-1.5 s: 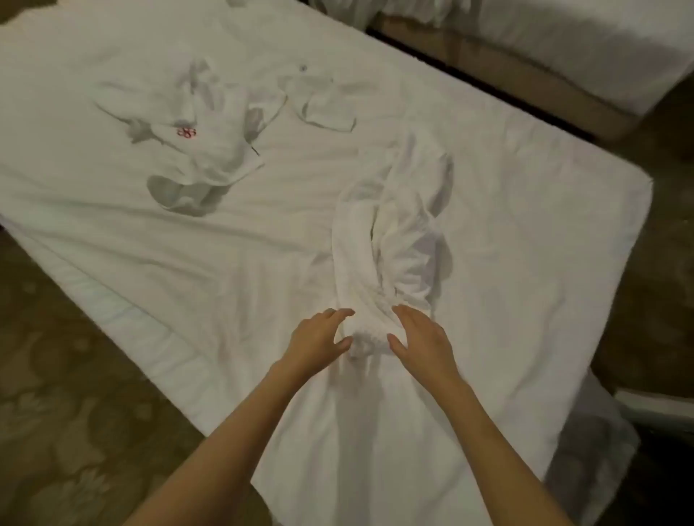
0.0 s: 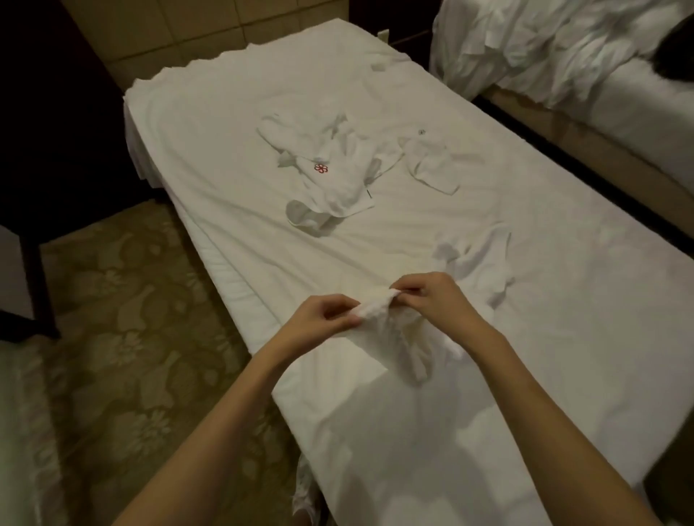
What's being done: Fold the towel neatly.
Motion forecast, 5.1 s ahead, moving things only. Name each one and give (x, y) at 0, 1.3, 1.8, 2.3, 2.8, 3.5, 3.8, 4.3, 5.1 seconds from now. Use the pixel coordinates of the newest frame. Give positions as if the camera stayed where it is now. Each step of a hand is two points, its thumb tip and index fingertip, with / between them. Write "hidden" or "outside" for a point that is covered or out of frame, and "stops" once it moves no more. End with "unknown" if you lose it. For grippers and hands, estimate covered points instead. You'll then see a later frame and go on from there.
white textured towel: (423, 314) (375, 283) (332, 219) (338, 224) (382, 307) (392, 310) (407, 311) (449, 318) (469, 351)
left hand: (366, 317)/(363, 315) (377, 184)/(360, 190) (241, 14)/(242, 36) outside/(220, 22) (427, 211)/(443, 152) (419, 209)/(418, 212) (403, 191)/(401, 196) (469, 208)/(454, 185) (538, 266)/(544, 247)
right hand: (393, 296)/(384, 297) (390, 231)/(405, 232) (406, 146)/(436, 149) (425, 207)/(443, 206) (412, 220)/(428, 203) (487, 333)/(507, 337) (528, 352)/(550, 359) (584, 326)/(599, 310) (526, 280)/(553, 288)

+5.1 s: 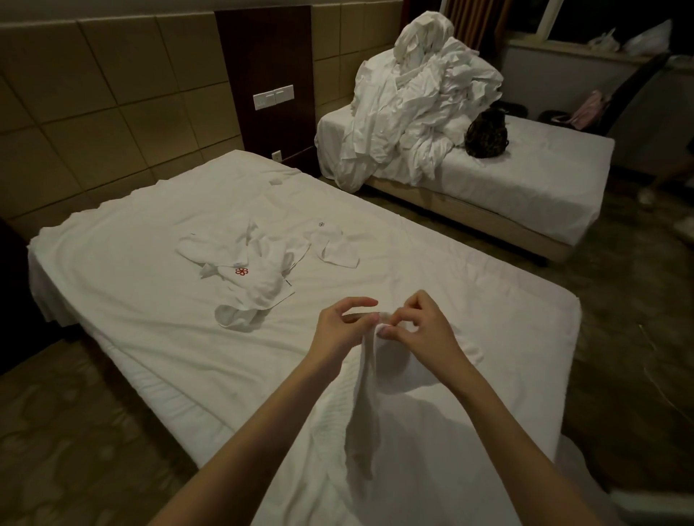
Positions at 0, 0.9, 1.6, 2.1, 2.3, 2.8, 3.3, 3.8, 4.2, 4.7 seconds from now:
white textured towel: (363, 385) (363, 341) (328, 333) (326, 331) (330, 336) (319, 339) (373, 310) (393, 276) (391, 290) (347, 470)
left hand: (377, 315)/(378, 303) (335, 256)/(346, 248) (269, 232)/(277, 228) (263, 225)/(265, 220) (253, 230)/(254, 223) (245, 239)/(247, 232) (271, 218)/(279, 215) (298, 191)/(309, 193) (276, 236)/(286, 240) (238, 502)/(246, 506)
right hand: (375, 325)/(386, 327) (404, 333)/(410, 333) (424, 337)/(410, 334) (440, 325)/(431, 331) (431, 336)/(420, 346) (422, 356)/(442, 362) (492, 270)/(502, 270) (505, 211)/(504, 214) (510, 269)/(508, 269) outside

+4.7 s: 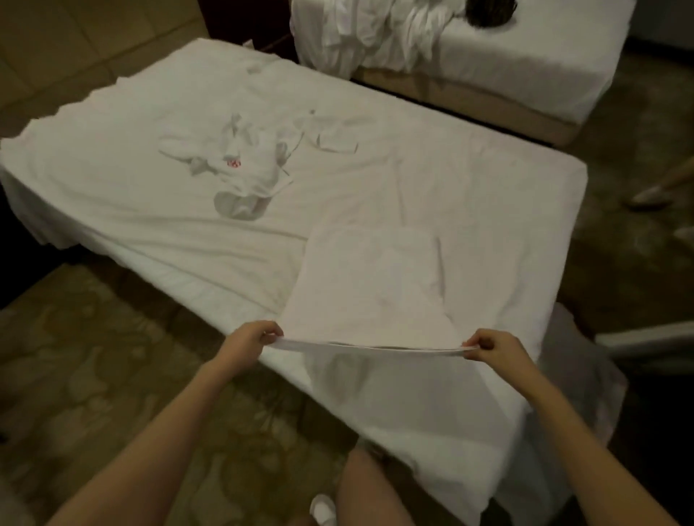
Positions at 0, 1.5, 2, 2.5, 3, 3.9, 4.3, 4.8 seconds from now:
white textured towel: (371, 298) (370, 284) (372, 277) (353, 268) (345, 256) (343, 275) (343, 273) (391, 277)
left hand: (272, 336)/(280, 338) (316, 224)/(315, 222) (314, 261)/(300, 256) (309, 251)/(303, 246) (334, 227)/(331, 235) (312, 256)/(302, 253) (316, 242)/(302, 250) (362, 237)/(356, 239)
right hand: (464, 358)/(466, 355) (430, 230)/(433, 232) (431, 265)/(441, 252) (388, 247)/(405, 228) (330, 243)/(341, 236) (333, 266)/(341, 253) (340, 254)/(352, 239) (385, 259)/(407, 245)

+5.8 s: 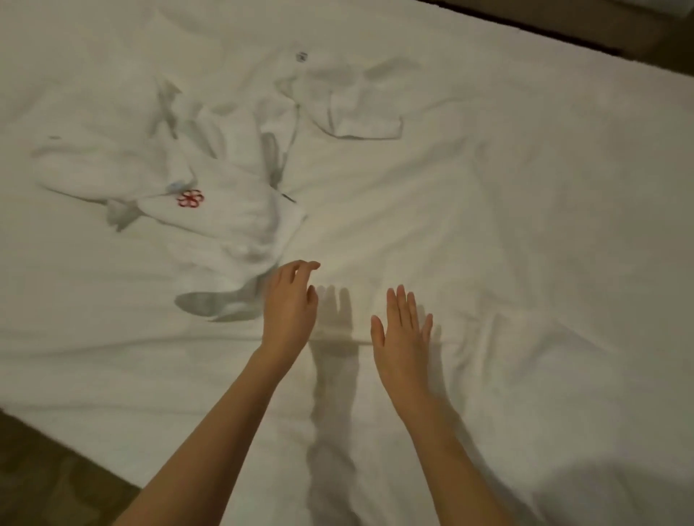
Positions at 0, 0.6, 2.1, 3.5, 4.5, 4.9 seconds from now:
white towel with red flower: (230, 233) (232, 229) (663, 385) outside (136, 304) outside
left hand: (304, 291)/(313, 267) (231, 272)/(231, 261) outside unknown
right hand: (374, 314)/(386, 294) (263, 266)/(267, 244) unknown

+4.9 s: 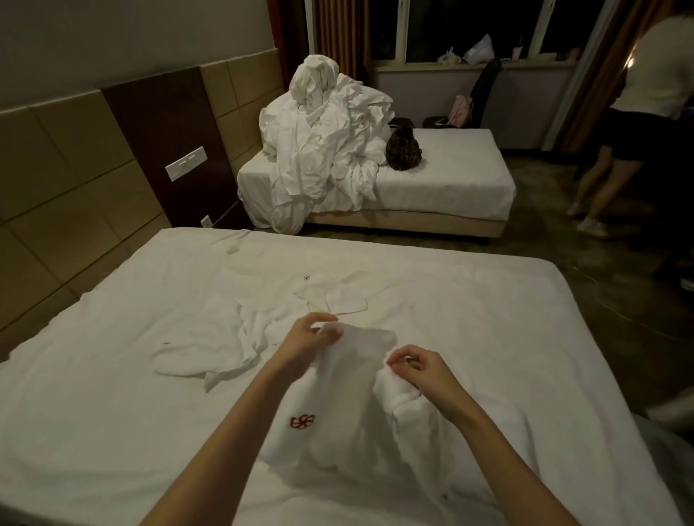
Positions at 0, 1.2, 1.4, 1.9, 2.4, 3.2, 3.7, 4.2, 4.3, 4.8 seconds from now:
white towel with red flower: (352, 407) (378, 404) (379, 386) (343, 354) (353, 379) (359, 364) (354, 316) (358, 350) (360, 389) (359, 501)
left hand: (347, 336)/(339, 326) (370, 310)/(378, 308) (354, 285)/(360, 279) (307, 261)/(314, 256) (284, 291)/(291, 286) (262, 291)/(266, 292) (270, 274)/(272, 273) (257, 344)/(261, 340) (260, 396)/(263, 392) outside
right hand: (393, 365)/(387, 361) (370, 315)/(383, 326) (393, 346)/(396, 337) (430, 376)/(423, 373) (442, 367)/(426, 370) (443, 313)/(446, 318) (442, 280)/(435, 270) (448, 332)/(448, 331) (451, 385)/(452, 383) outside

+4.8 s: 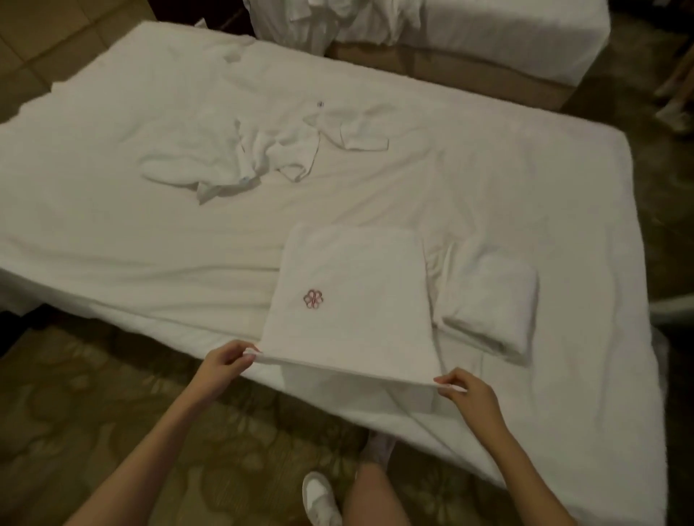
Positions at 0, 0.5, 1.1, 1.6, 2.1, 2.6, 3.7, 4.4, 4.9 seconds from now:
white towel with red flower: (352, 306) (352, 281) (361, 246) (363, 250) (355, 240) (315, 229) (417, 237) (505, 272) (503, 260)
left hand: (252, 359)/(258, 356) (261, 308)/(265, 307) (289, 219)/(288, 220) (292, 236)/(289, 250) (297, 244)/(297, 246) (273, 231)/(292, 241) (400, 237)/(395, 234) (477, 274)/(456, 265) (374, 215)/(372, 197)
right hand: (439, 390)/(439, 389) (437, 331)/(437, 326) (424, 230)/(424, 226) (416, 241)/(423, 241) (400, 251)/(413, 232) (308, 243)/(320, 228) (436, 261)/(450, 243) (519, 288)/(534, 272) (427, 225)/(433, 212)

